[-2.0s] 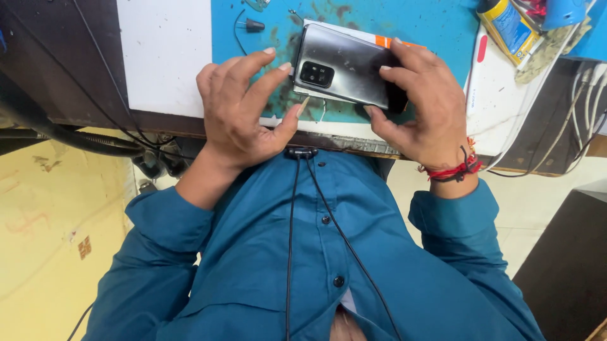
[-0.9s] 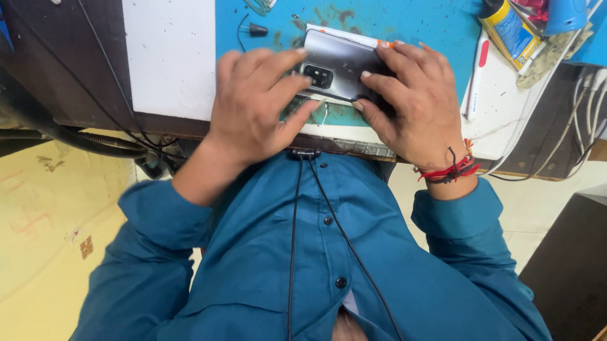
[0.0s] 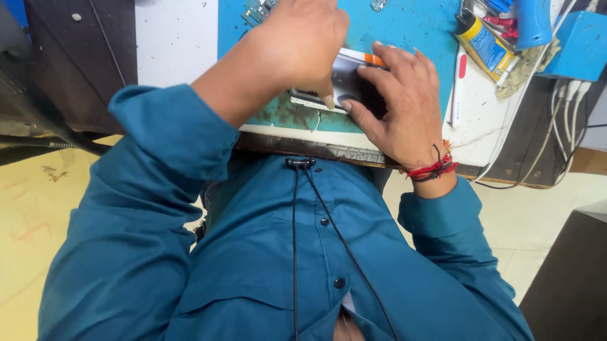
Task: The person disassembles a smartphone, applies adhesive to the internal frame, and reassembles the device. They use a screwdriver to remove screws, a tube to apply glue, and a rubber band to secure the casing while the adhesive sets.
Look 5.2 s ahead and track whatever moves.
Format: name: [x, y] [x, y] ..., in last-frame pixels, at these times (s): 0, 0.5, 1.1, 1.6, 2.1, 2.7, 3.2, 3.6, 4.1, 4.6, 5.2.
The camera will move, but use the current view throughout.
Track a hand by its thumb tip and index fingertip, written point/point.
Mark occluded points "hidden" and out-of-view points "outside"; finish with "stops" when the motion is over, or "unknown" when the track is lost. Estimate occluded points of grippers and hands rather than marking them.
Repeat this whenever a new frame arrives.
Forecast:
smartphone body: [347, 81] [361, 92] [293, 58] [350, 76] [374, 71] [375, 73] [369, 78] [370, 80] [371, 82] [370, 79] [375, 85]
phone display panel with printed film: hidden hidden [285, 58] [340, 74] [358, 71] [360, 74] [358, 77] [359, 77] [365, 73] [362, 75] [373, 57]
left hand: [325, 97]/[327, 37] [330, 91]/[337, 33] [296, 61]/[307, 32] [340, 83]/[356, 46] [344, 107]/[360, 23] [341, 111]/[343, 25] [341, 117]/[338, 38] [342, 114]/[337, 39] [343, 107]/[340, 36] [336, 119]/[325, 48] [338, 81]/[345, 49]
right hand: [347, 106]/[363, 70] [355, 100]/[366, 68] [327, 133]/[342, 104] [408, 93]/[427, 67] [408, 99]/[424, 74] [403, 101]/[421, 78] [402, 89]/[422, 77] [410, 90]/[427, 77] [411, 96]/[424, 77] [408, 102]/[416, 87] [406, 102]/[430, 81]

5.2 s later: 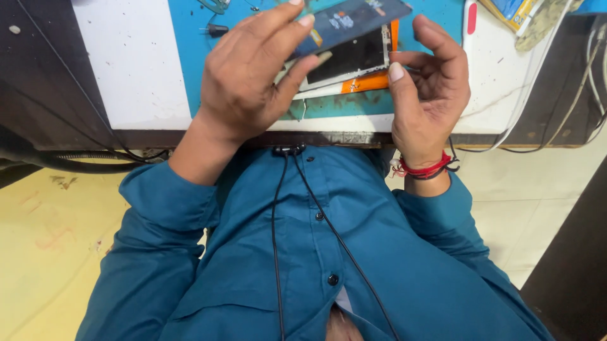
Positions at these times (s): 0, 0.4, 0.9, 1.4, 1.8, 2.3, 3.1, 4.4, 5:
smartphone body: [340, 59] [331, 52] [331, 52] [331, 52] [331, 52] [331, 52] [331, 52] [331, 52] [324, 53]
phone display panel with printed film: [341, 24] [323, 10] [318, 10] [316, 9] [314, 8] [315, 9] [326, 9] [314, 14] [316, 16]
yellow glue tube: [510, 9] [510, 9] [510, 9] [510, 9] [510, 9] [510, 9] [510, 9] [491, 16] [346, 77]
left hand: [308, 58]/[304, 20] [283, 28]/[291, 7] [276, 30]/[297, 6] [275, 19]/[293, 0] [280, 21]/[297, 1] [283, 24]/[294, 3] [278, 21]/[291, 5] [283, 48]/outside [299, 66]/[267, 4]
right hand: [397, 68]/[421, 40] [386, 73]/[405, 45] [369, 73]/[380, 51] [327, 43]/[333, 18] [292, 37]/[318, 23] [313, 23]/[319, 25] [585, 15]/[583, 14] [494, 37]/[515, 21] [385, 86]/[397, 71]

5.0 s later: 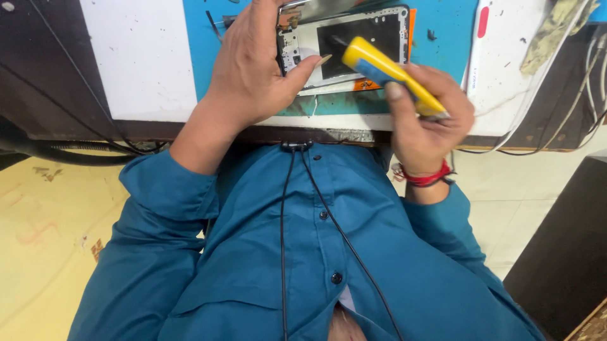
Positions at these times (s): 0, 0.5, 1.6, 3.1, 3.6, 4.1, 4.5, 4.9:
phone display panel with printed film: [334, 8] [329, 8] [328, 7] [324, 8] [325, 8] [323, 11] stops
yellow glue tube: [389, 76] [354, 62] [361, 59] [437, 50] [447, 50] [448, 60] [445, 60] [443, 56]
left hand: [311, 60]/outside [306, 64]/outside [304, 64]/outside [306, 61]/outside [301, 61]/outside stops
right hand: [399, 84]/[413, 69] [360, 69]/[372, 50] [368, 67]/[382, 53] [440, 56]/[458, 47] [450, 57]/[468, 46] [450, 66]/[469, 56] stops

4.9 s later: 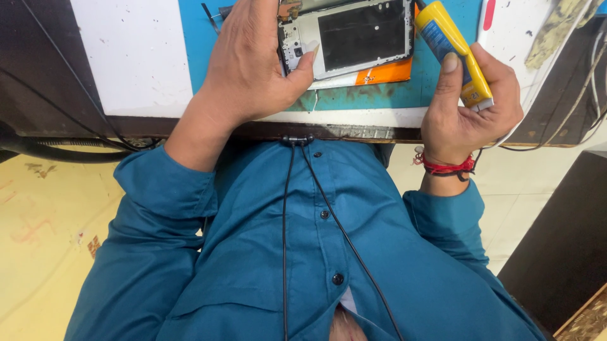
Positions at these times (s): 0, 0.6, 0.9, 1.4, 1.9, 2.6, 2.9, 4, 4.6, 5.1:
yellow glue tube: [452, 52] [374, 70] [342, 58] [338, 63] [340, 76] [342, 85] [343, 88] [345, 105] stops
left hand: [300, 54]/outside [261, 31]/[287, 2] [251, 29]/[277, 8] [252, 32]/[277, 14] [250, 30]/[275, 16] [252, 27]/[278, 12] [255, 24]/[277, 18] [287, 26]/[286, 16] [297, 46]/[283, 16] [302, 50]/[283, 21]
right hand: [453, 59]/[472, 50] [382, 77]/[395, 64] [346, 64]/[359, 46] [341, 69]/[354, 53] [344, 80]/[355, 67] [345, 89]/[357, 75] [345, 93]/[358, 79] [346, 109]/[357, 96] stops

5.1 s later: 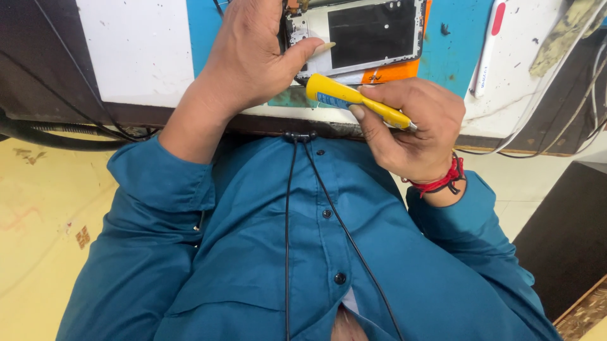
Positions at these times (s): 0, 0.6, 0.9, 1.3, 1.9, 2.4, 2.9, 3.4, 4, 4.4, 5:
yellow glue tube: [356, 100] [357, 102] [361, 100] [372, 87] [412, 63] [451, 57] [486, 52] [509, 50] [508, 50] [492, 43] [501, 9]
right hand: [357, 105]/[368, 90] [360, 106]/[370, 89] [363, 105]/[374, 90] [370, 92]/[381, 79] [408, 68]/[420, 46] [458, 61]/[467, 45] [482, 65]/[494, 47] [501, 55]/[508, 41] [504, 58]/[512, 44] [479, 58]/[491, 41] [479, 51]/[493, 33]

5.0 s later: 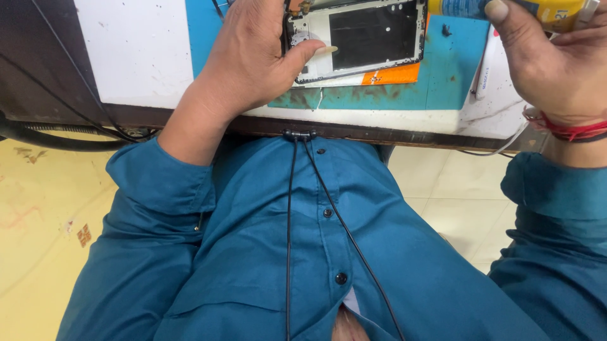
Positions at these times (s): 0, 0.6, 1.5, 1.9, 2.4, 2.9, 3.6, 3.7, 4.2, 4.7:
smartphone body: [357, 39] [353, 37] [336, 39] [335, 41] [328, 40] [326, 42] [318, 8] [320, 2] [376, 50] [380, 55]
phone display panel with printed film: [330, 3] outside [336, 37] [334, 39] [328, 39] [326, 40] [318, 8] [320, 4] [376, 57] [379, 58]
yellow glue tube: [503, 8] [561, 3] [509, 29] stops
left hand: [314, 45]/[291, 19] [315, 36]/outside [298, 79]/[306, 76] [300, 97]/[275, 82] [298, 103]/[286, 65] [296, 99]/[288, 63] [316, 46]/[301, 1] [313, 38]/outside [347, 70]/[359, 25] [356, 69]/[371, 32]
right hand: [481, 50]/[495, 32] [591, 27]/[586, 12] [346, 78]/[319, 25] [346, 83]/[322, 29] [341, 84]/[320, 31] [339, 85]/[320, 33] [315, 60]/outside [323, 67]/outside [404, 63]/[411, 26] [423, 67]/[409, 35]

